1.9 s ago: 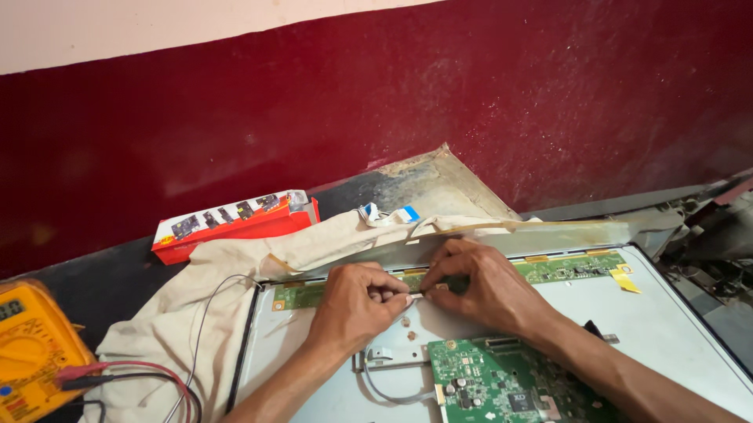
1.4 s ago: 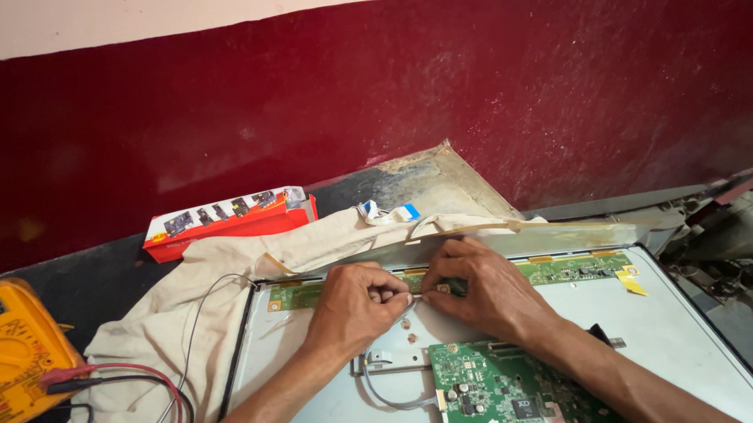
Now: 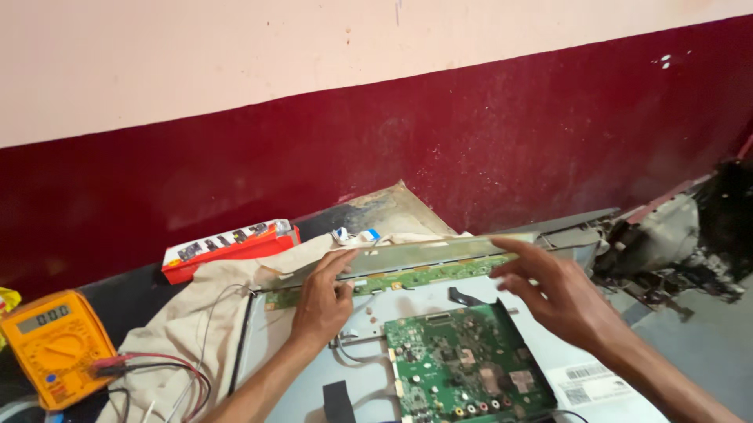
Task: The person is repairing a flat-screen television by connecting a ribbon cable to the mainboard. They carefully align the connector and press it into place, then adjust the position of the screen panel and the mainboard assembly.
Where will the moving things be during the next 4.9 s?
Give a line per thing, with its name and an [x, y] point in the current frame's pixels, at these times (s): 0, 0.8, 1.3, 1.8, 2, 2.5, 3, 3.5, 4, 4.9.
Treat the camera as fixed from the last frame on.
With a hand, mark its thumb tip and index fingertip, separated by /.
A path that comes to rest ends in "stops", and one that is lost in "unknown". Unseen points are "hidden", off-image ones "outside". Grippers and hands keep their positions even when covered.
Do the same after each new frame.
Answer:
white ribbon cable with blue ends: [356, 237] [356, 237] [356, 237] [356, 237] [356, 237] [356, 237] [355, 244] [399, 227] [445, 305] [449, 313]
long translucent plastic cover flap: [394, 256] [388, 274] stops
left hand: [346, 285]/[358, 248] outside outside outside outside outside unknown

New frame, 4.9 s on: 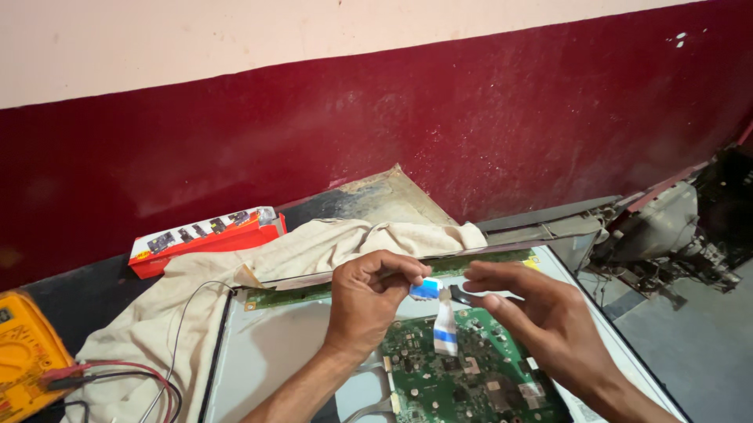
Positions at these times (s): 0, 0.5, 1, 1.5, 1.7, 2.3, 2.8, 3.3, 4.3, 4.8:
white ribbon cable with blue ends: [444, 311] [485, 294] [456, 314] [445, 317] [449, 321] [451, 326] [434, 304] [424, 295] [427, 305] [429, 295]
long translucent plastic cover flap: [382, 266] [382, 266] [382, 266] [382, 266] [382, 266] [382, 266] [373, 250] [371, 252] [380, 253] [380, 252]
left hand: [415, 281]/[420, 273] [429, 279]/[442, 268] [439, 284]/[448, 269] [432, 291]/[438, 268] [436, 296]/[441, 272] [434, 293]/[422, 267] [420, 290]/[429, 275] [418, 290]/[428, 282] [428, 288]/[427, 285] [429, 289]/[430, 277]
right hand: [486, 301]/[472, 267] [485, 291]/[482, 264] [466, 309]/[460, 260] [468, 312]/[453, 284] [462, 317]/[442, 281] [459, 304]/[454, 290] [453, 295]/[449, 282] [444, 296]/[439, 285] [463, 318]/[440, 296] [461, 311]/[436, 285]

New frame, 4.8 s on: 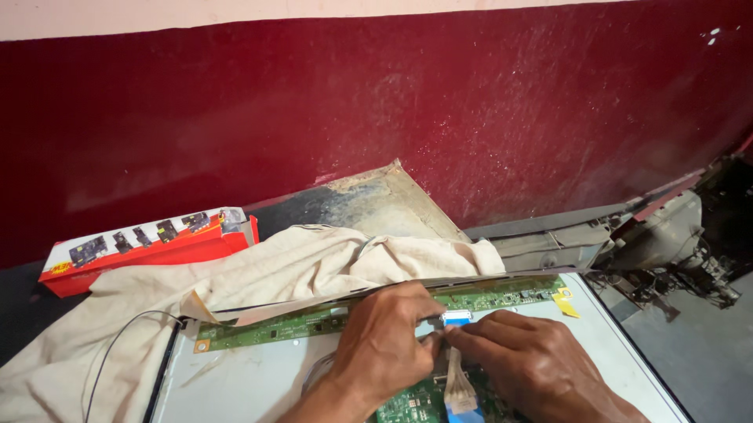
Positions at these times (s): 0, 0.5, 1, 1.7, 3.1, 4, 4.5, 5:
white ribbon cable with blue ends: [456, 369] [458, 364] [455, 354] [449, 352] [448, 345] stops
long translucent plastic cover flap: [382, 290] [388, 289] [390, 291] [386, 292] [399, 295] stops
left hand: [441, 332]/[442, 315] [427, 340]/[436, 331] [434, 345]/[432, 339] [432, 347]/[445, 320] [425, 342]/[438, 332] [432, 337]/[441, 332] [428, 344]/[443, 329] [427, 347]/[434, 337]
right hand: [484, 367]/[453, 331] [481, 357]/[459, 327] [475, 349]/[467, 321] [474, 346]/[467, 328] [472, 351]/[463, 333] [475, 352]/[465, 332] [474, 349]/[467, 331] [478, 340]/[476, 312]

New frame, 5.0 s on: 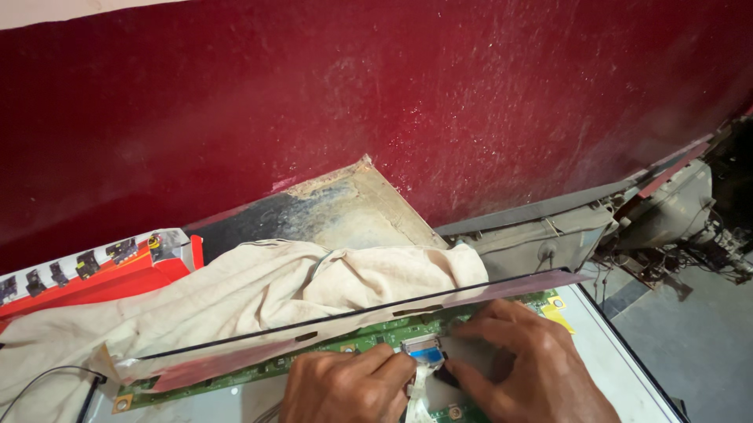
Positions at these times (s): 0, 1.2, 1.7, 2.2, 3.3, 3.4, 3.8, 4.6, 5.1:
white ribbon cable with blue ends: [420, 381] [422, 380] [423, 378] [422, 379] [425, 375] [422, 374] [412, 370] [415, 362] [421, 370]
long translucent plastic cover flap: [359, 322] [359, 322] [359, 322] [359, 322] [359, 322] [359, 322] [356, 318] [318, 330] [318, 335]
left hand: [395, 384]/[401, 372] [400, 374]/[402, 367] [394, 382]/[403, 362] [392, 382]/[397, 368] [406, 387]/[410, 350] [400, 389]/[411, 343] [397, 374]/[396, 314] [385, 364]/[402, 325] [387, 353]/[387, 360]
right hand: [456, 368]/[454, 334] [448, 376]/[445, 345] [447, 377]/[445, 346] [448, 377]/[441, 349] [444, 388]/[443, 350] [438, 381]/[447, 342] [414, 403]/[413, 308] [427, 367]/[436, 340] [441, 377]/[442, 350]

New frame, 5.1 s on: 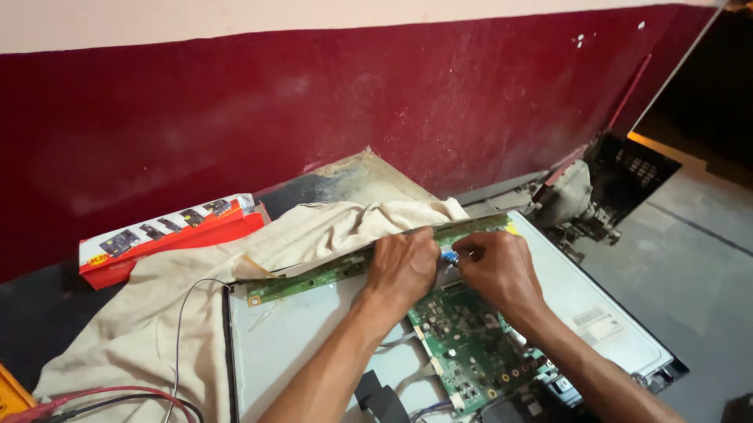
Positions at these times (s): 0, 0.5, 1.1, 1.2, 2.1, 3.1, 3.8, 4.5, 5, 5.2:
white ribbon cable with blue ends: [449, 256] [448, 237] [477, 255] [481, 257] [474, 256] [459, 254] [442, 255] [444, 252] stops
left hand: [429, 249]/[427, 256] [451, 259]/[445, 245] [457, 255]/[474, 240] [459, 259]/[477, 242] [460, 247]/[469, 230] [426, 258]/[437, 206] [423, 250]/[437, 227] [423, 256]/[436, 238] [425, 257]/[429, 232] [423, 257]/[434, 242]
right hand: [463, 255]/[460, 245] [461, 235]/[457, 225] [486, 276]/[483, 267] [490, 273]/[492, 262] [466, 266]/[480, 239] [451, 261]/[467, 251] [442, 263]/[458, 254] stops

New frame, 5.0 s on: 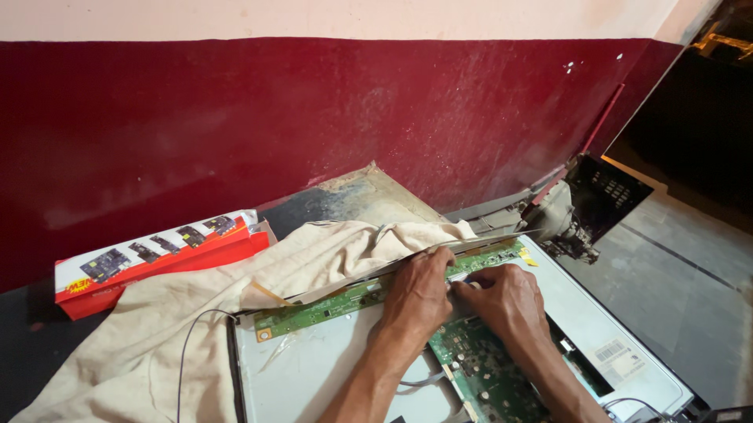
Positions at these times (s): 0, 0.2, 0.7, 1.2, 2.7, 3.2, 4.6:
left hand: [445, 286]/[450, 261] [441, 286]/[453, 271] [442, 290]/[454, 277] [442, 290]/[451, 281] [455, 281]/[450, 271] [451, 276]/[449, 270] [453, 284]/[451, 277]
right hand: [458, 286]/[469, 277] [459, 287]/[472, 279] [461, 288]/[474, 279] [463, 293]/[468, 282] [466, 288]/[473, 278] [467, 292]/[476, 280] [481, 294]/[475, 283]

